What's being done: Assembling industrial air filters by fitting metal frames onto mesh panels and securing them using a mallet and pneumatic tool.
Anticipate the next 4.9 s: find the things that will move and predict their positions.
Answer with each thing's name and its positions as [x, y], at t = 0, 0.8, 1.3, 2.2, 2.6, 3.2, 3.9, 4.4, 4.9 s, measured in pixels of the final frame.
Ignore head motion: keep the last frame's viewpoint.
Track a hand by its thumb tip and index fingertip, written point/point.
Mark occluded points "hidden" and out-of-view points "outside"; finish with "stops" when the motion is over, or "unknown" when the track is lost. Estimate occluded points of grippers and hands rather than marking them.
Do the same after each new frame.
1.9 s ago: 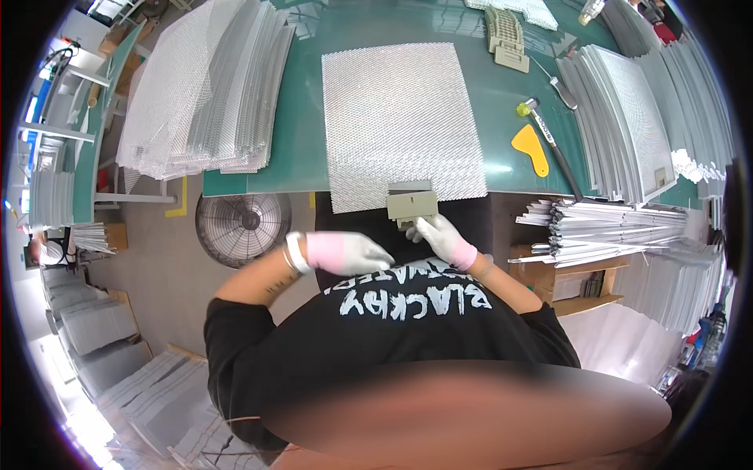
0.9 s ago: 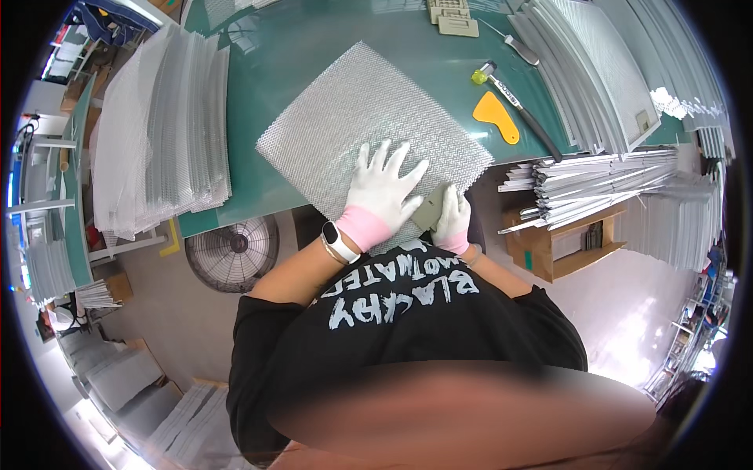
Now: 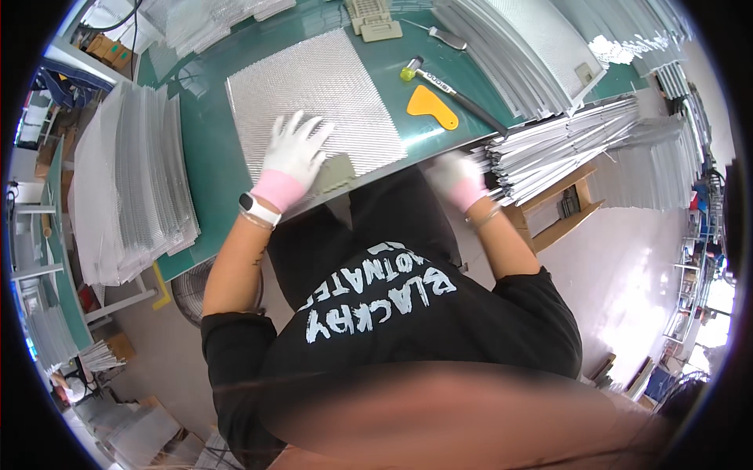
silver mesh filter panel: [313, 114] [310, 110] [310, 110] [310, 110] [303, 134] [266, 81] [281, 92] [288, 100] [269, 98]
gray-green plastic latch: [335, 173] [335, 173] [335, 173] [335, 173] [304, 201] [272, 138] [294, 147] [310, 152] [306, 196]
aluminum frame strip: [471, 146] [395, 178] [360, 279] [406, 166] [396, 167] [385, 172] [407, 163] [416, 164] [432, 170]
left hand: [329, 157]/[337, 128] [307, 217]/[349, 199] [266, 226]/[296, 242] [246, 109]/[226, 110] [363, 200]/[376, 200] [335, 103]/[344, 102] [357, 123]/[368, 117] [235, 178]/[236, 155] [228, 234]/[192, 206]
right hand: [444, 173]/[443, 173] [472, 186]/[449, 179] [558, 68]/[539, 72] [354, 83]/[365, 73] [371, 133]/[371, 111] [374, 150]/[367, 121] [356, 97]/[353, 82] [368, 107]/[371, 104] [403, 122]/[387, 101]

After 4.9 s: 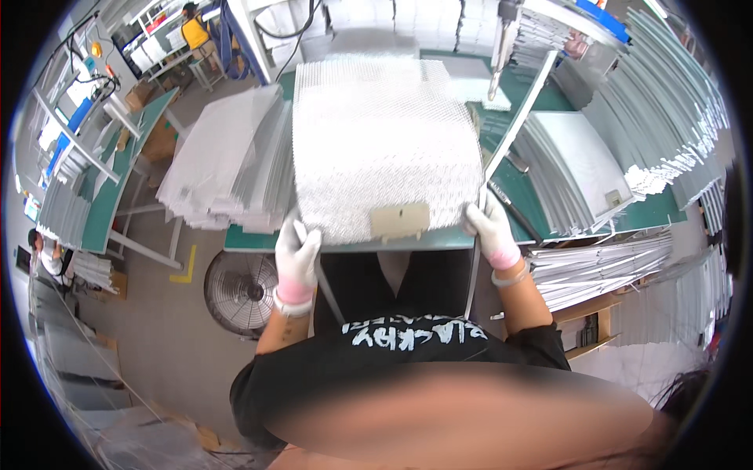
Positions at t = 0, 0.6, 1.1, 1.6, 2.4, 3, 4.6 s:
silver mesh filter panel: [386, 159] [404, 34] [402, 106] [402, 157] [414, 230] [425, 272] [388, 152]
gray-green plastic latch: [399, 220] [402, 110] [401, 176] [398, 199] [396, 196] [395, 194] [386, 161]
aluminum frame strip: [478, 241] [400, 212] [398, 212] [395, 213] [405, 186] [424, 196] [386, 106]
left hand: [318, 233]/[299, 201] [326, 117]/[320, 106] [335, 171]/[329, 139] [338, 174]/[333, 157] [345, 243]/[365, 227] [363, 248]/[377, 229] [318, 142]/[312, 122]
right hand: [467, 205]/[461, 189] [481, 107]/[487, 109] [477, 156]/[477, 135] [468, 165]/[470, 152] [517, 184]/[511, 192] [528, 229]/[517, 232] [474, 111]/[446, 85]

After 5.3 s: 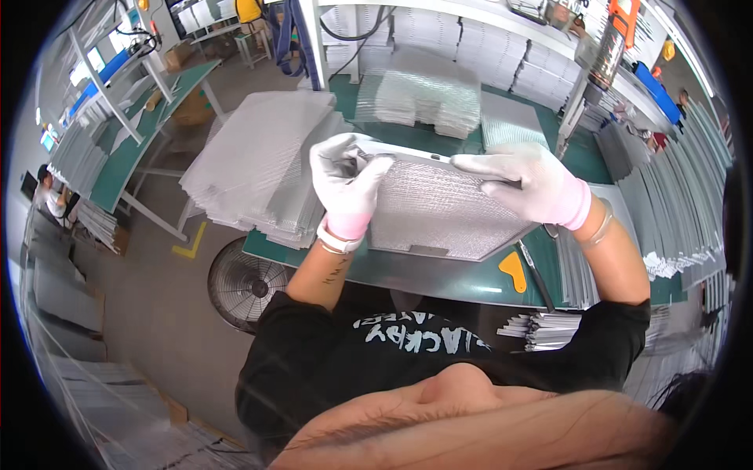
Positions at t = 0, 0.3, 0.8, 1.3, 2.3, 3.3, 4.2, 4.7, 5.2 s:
silver mesh filter panel: [441, 206] [431, 200] [430, 202] [442, 211] [444, 165] [423, 183] [424, 177] [441, 170] [447, 168]
gray-green plastic latch: [428, 250] [423, 249] [424, 249] [433, 251] [432, 219] [365, 167] [371, 157] [390, 151] [402, 145]
aluminum frame strip: [426, 155] [415, 147] [412, 150] [391, 148] [477, 111] [433, 150] [431, 150] [448, 138] [456, 136]
mallet with yellow-green tip: [533, 270] [533, 270] [533, 270] [533, 270] [526, 259] [638, 217] [521, 254] [533, 258] [533, 258]
orange power screwdriver with gray feeder: [608, 53] [608, 53] [608, 53] [608, 53] [608, 53] [608, 53] [608, 53] [578, 106] [574, 112]
left hand: [387, 160]/[346, 135] [372, 153]/[355, 134] [369, 156]/[358, 138] [367, 155]/[355, 139] [374, 115]/[374, 96] [510, 200]/[498, 192] [515, 215]/[510, 206] [536, 209]/[530, 203] [537, 210]/[531, 205]
right hand: [497, 189]/[457, 161] [494, 180]/[455, 152] [491, 181]/[454, 155] [415, 164]/[411, 149] [534, 288]/[540, 278] [608, 276]/[624, 241] [540, 273]/[536, 248] [611, 35]/[604, 38] [615, 45]/[606, 50]

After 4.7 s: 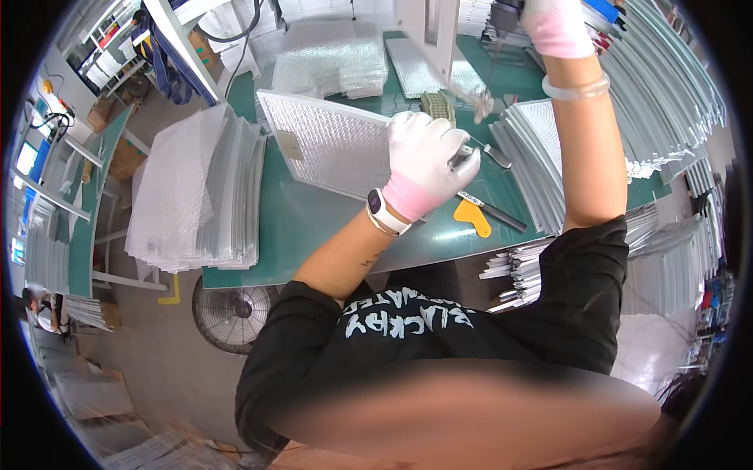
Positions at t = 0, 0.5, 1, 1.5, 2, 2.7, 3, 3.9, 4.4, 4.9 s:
silver mesh filter panel: [347, 147] [354, 142] [356, 139] [356, 143] [355, 140] [353, 139] [353, 144] [363, 231] [395, 275] [417, 284]
gray-green plastic latch: [289, 145] [296, 139] [296, 140] [293, 141] [297, 138] [296, 139] [296, 138] [341, 182] hidden hidden
aluminum frame strip: [347, 108] [356, 103] [358, 103] [359, 107] [359, 103] [355, 104] [354, 108] [426, 215] [457, 266] [423, 253]
orange power screwdriver with gray feeder: [476, 23] [470, 35] [485, 58] [510, 53] [486, 54] [505, 84] [523, 89] [546, 55] [559, 57] [428, 133]
left hand: [474, 154]/[464, 151] [475, 156]/[465, 152] [475, 162]/[468, 149] [470, 160]/[473, 148] [475, 162]/[473, 145] [477, 159]/[473, 135] [472, 159]/[472, 140] [333, 309]/[342, 301] [424, 197]/[428, 152] [407, 262]/[391, 255]
right hand: outside outside outside outside outside outside [534, 3]/outside outside unknown

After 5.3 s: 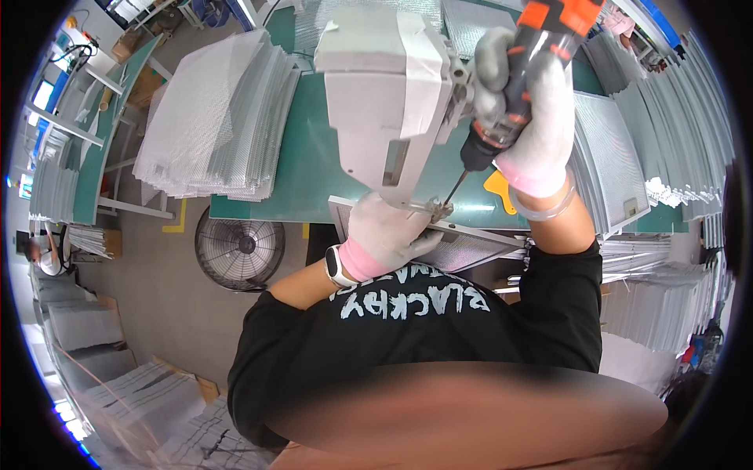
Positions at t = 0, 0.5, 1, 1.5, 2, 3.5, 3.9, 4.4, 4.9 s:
silver mesh filter panel: [441, 247] [442, 253] [440, 244] [421, 210] [523, 149] [609, 158] stops
gray-green plastic latch: hidden hidden hidden [429, 173] [589, 167] [631, 208] stops
aluminum frame strip: [453, 229] [459, 242] [452, 225] [440, 160] [619, 116] [591, 163] stops
orange power screwdriver with gray feeder: [471, 94] [495, 123] [489, 96] [596, 20] outside stops
thin notched mesh sheets: hidden hidden hidden [183, 108] [183, 108] [199, 109] [195, 107] [197, 111] [163, 96]
left hand: [434, 230]/[439, 207] [441, 239]/[452, 216] [439, 229]/[442, 206] [436, 176]/[424, 163] [439, 190]/[448, 167] [215, 177]/[188, 144] [170, 142]/[161, 134] [151, 149]/[139, 149] [79, 181]/[70, 156]
right hand: [547, 52]/[503, 43] [551, 148]/[492, 70] [576, 64]/[508, 33] unknown

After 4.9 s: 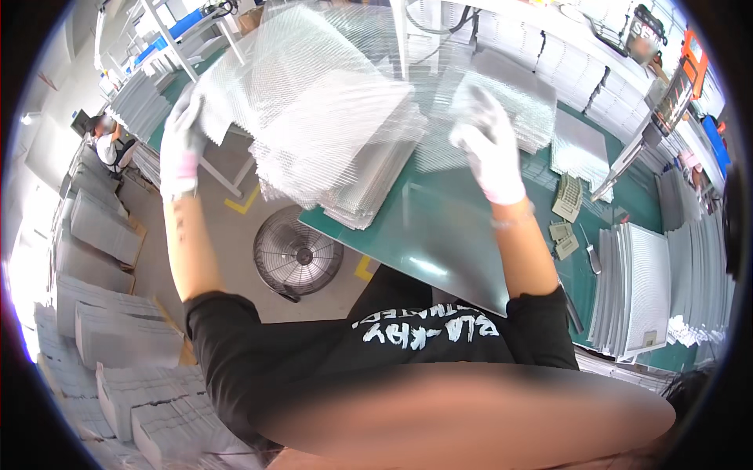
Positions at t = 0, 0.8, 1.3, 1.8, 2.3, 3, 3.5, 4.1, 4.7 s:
thin notched mesh sheets: [335, 106] [491, 253] [495, 217] [491, 222] stops
left hand: [202, 119]/[206, 92] [415, 268]/[419, 237] [406, 209]/[439, 215] [445, 245]/[436, 210] [443, 245]/[434, 209] [436, 255]/[444, 228] [437, 253]/[444, 227] unknown
right hand: [465, 131]/[473, 93] [548, 295]/[561, 269] [537, 287]/[553, 263] [515, 281]/[527, 264] [512, 279]/[525, 261] [552, 161]/[571, 167] [574, 147]/[598, 149] [573, 192]/[589, 190] [594, 158]/[615, 165]

